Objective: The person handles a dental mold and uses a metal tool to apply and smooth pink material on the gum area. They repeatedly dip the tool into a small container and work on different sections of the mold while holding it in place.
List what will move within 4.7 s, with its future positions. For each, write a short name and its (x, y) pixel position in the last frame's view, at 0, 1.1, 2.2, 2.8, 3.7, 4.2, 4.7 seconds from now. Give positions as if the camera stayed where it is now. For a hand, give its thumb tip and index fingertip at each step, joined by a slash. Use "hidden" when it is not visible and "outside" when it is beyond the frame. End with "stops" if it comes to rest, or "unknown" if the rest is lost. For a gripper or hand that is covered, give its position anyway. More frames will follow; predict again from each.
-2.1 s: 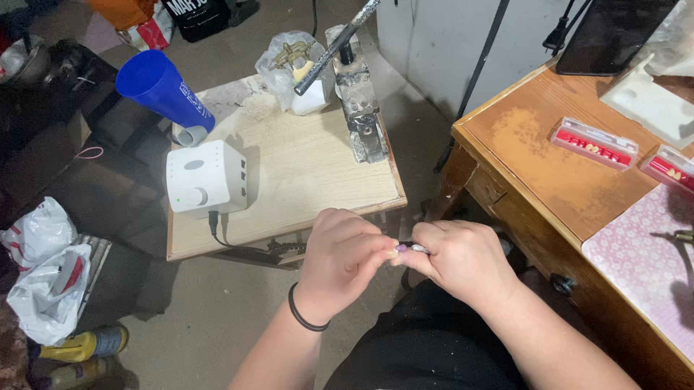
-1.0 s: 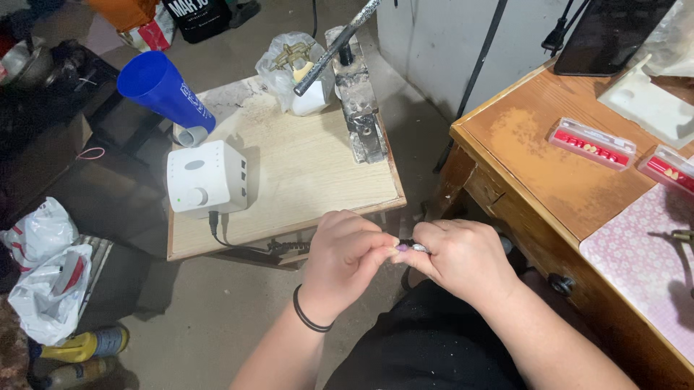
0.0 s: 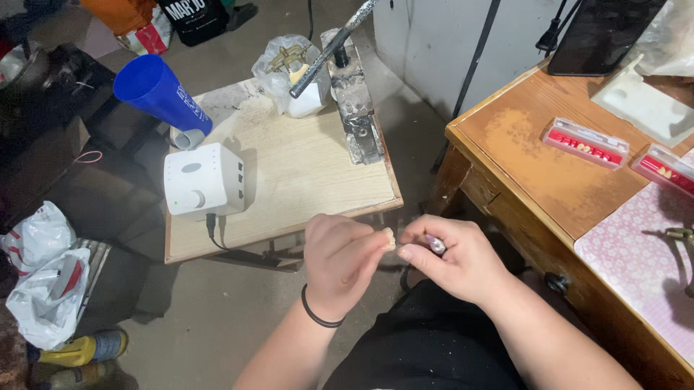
black corded rotary handpiece: (438, 248) (446, 249) (383, 232) (372, 260) (236, 225) (287, 296) (287, 296)
small artificial tooth: (389, 237) (405, 250) hidden hidden hidden hidden hidden
left hand: (380, 243)/(392, 235) (399, 249)/(405, 245) (241, 216)/(244, 214) (245, 210)/(246, 206) (295, 208)/(300, 206) (298, 244)/(297, 236) outside
right hand: (401, 248)/(406, 249) (406, 247)/(408, 255) (384, 236)/(387, 213) (374, 247)/(377, 222) (421, 232)/(453, 257) (587, 384)/(574, 356) outside

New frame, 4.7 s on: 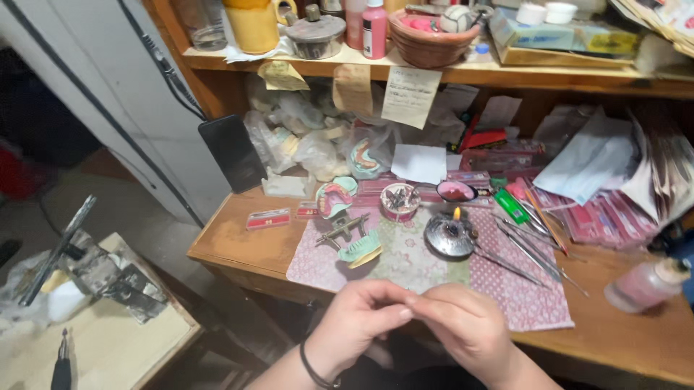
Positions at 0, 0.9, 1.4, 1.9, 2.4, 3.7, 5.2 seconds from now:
dental mold on metal articulator: (346, 226) (391, 197) (376, 200) (397, 223) (420, 253) (413, 255) (410, 258)
metal wax spatula: (510, 266) (571, 268) (559, 241) (580, 226) (549, 208) (520, 224) (508, 226)
left hand: (412, 311)/(417, 304) (402, 184)/(385, 152) (380, 178)/(360, 152) (409, 194)/(397, 161) (447, 229)/(444, 197) (438, 228)/(444, 208) (437, 234)/(444, 213)
right hand: (420, 316)/(411, 302) (514, 275)/(509, 268) (554, 249)/(551, 239) (567, 251)/(559, 235) (559, 211)/(543, 206) (548, 232)/(528, 230) (531, 241)/(515, 236)

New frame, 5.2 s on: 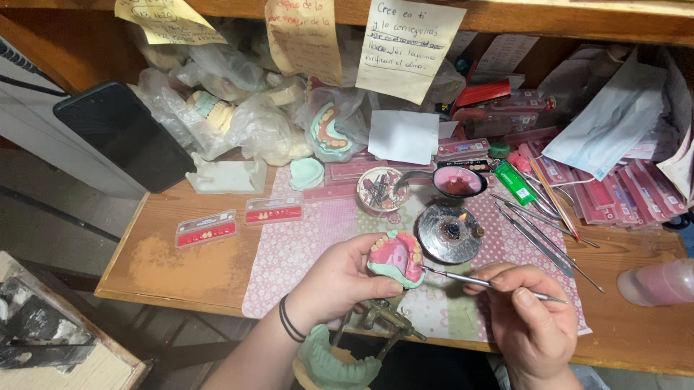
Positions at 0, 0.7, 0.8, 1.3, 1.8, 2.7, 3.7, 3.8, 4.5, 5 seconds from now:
dental mold on metal articulator: (372, 311) (373, 307) (373, 306) (371, 306) (374, 304) (374, 304) (382, 286) (382, 285) (383, 274) (383, 282)
metal wax spatula: (491, 285) (537, 222) (537, 223) (558, 230) (527, 247) (548, 222) (532, 260) (527, 262) stops
left hand: (401, 289)/(404, 252) (401, 282)/(399, 246) (400, 284)/(397, 240) (401, 285)/(402, 248) (400, 285)/(401, 247) (402, 286)/(401, 242) (385, 257)/(366, 214) (385, 256)/(363, 214) (380, 246)/(350, 208) (381, 253)/(347, 210)
right hand: (519, 297)/(497, 289) (552, 227)/(533, 212) (551, 229)/(532, 215) (574, 237)/(550, 220) (532, 249)/(515, 236) (552, 232)/(543, 220) (525, 269)/(522, 265) (498, 280)/(493, 273) (484, 278)/(485, 267) (410, 228)/(397, 214)

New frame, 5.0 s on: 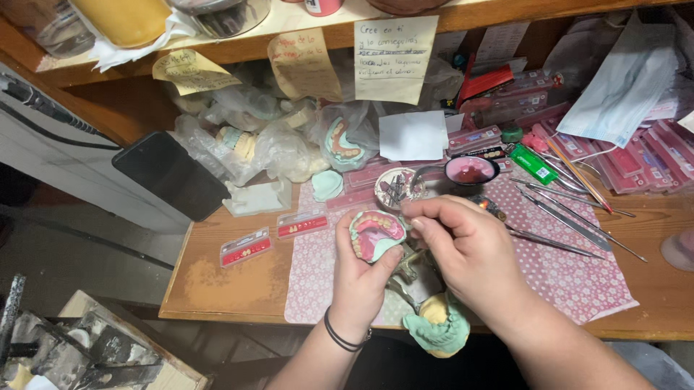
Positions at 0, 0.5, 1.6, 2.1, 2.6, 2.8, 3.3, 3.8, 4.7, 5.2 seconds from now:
small artificial tooth: (402, 211) (389, 224) (394, 224) (394, 225) (394, 225) (395, 225) (393, 226) hidden hidden hidden
right hand: (420, 221)/(406, 210) (397, 231)/(391, 218) (400, 224)/(395, 225) (399, 225)/(394, 222) (398, 224)/(393, 222) (400, 223)/(393, 221) (392, 230)/(394, 229) (409, 237)/(402, 220) (410, 231)/(401, 216) (464, 306)/(449, 259)

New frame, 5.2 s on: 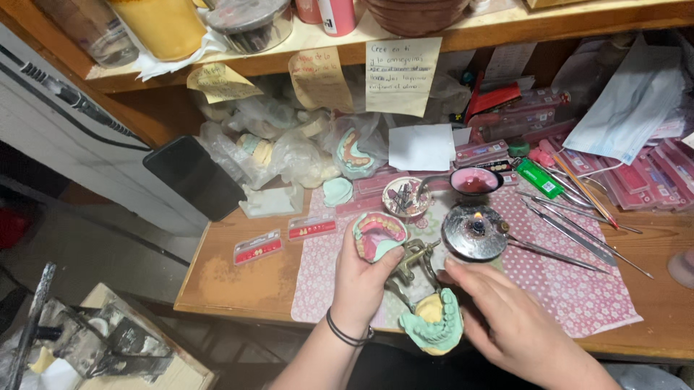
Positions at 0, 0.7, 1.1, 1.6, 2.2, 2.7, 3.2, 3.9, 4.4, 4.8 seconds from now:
dental mold on metal articulator: (406, 280) (404, 296) (415, 306) (417, 308) (423, 300) (418, 297) (416, 296) (415, 294) (417, 298) (417, 301)
left hand: (401, 248)/(380, 221) (400, 263)/(389, 235) (412, 268)/(411, 254) (413, 269)/(415, 258) (447, 338)/(423, 255) (446, 329)/(409, 252) (443, 328)/(405, 253) (442, 327)/(405, 252) (430, 327)/(407, 255) (430, 330)/(407, 257)
right hand: (464, 312)/(450, 264) (420, 352)/(430, 251) (427, 360)/(427, 265) (428, 360)/(432, 269) (432, 353)/(437, 267) (431, 334)/(447, 282) (428, 328)/(444, 283) (429, 324)/(442, 283) (424, 349)/(453, 299) (426, 351)/(444, 302)

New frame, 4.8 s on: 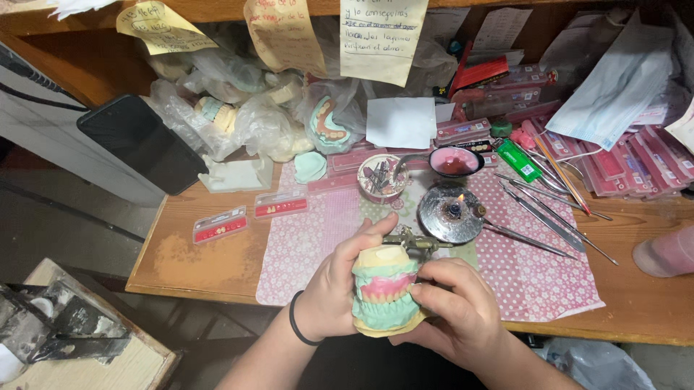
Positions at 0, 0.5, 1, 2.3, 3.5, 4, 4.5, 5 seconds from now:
dental mold on metal articulator: (387, 287) (387, 284) (381, 262) (263, 239) (318, 262) (378, 236) (386, 232) (393, 244)
metal wax spatula: (529, 241) (529, 241) (529, 241) (529, 241) (529, 241) (530, 241) (544, 218) (523, 217)
left hand: (400, 317)/(379, 241) (400, 314)/(379, 238) (399, 283)/(373, 224) (280, 274)/(244, 218) (341, 307)/(293, 224) (365, 262)/(349, 197) (357, 234)/(367, 187) (368, 241)/(374, 192)
right hand: (394, 337)/(415, 288) (395, 335)/(416, 283) (401, 294)/(416, 234) (381, 309)/(377, 294) (663, 364)/outside (551, 258)/(551, 257) (534, 252)/(528, 229) (533, 208)/(507, 207)

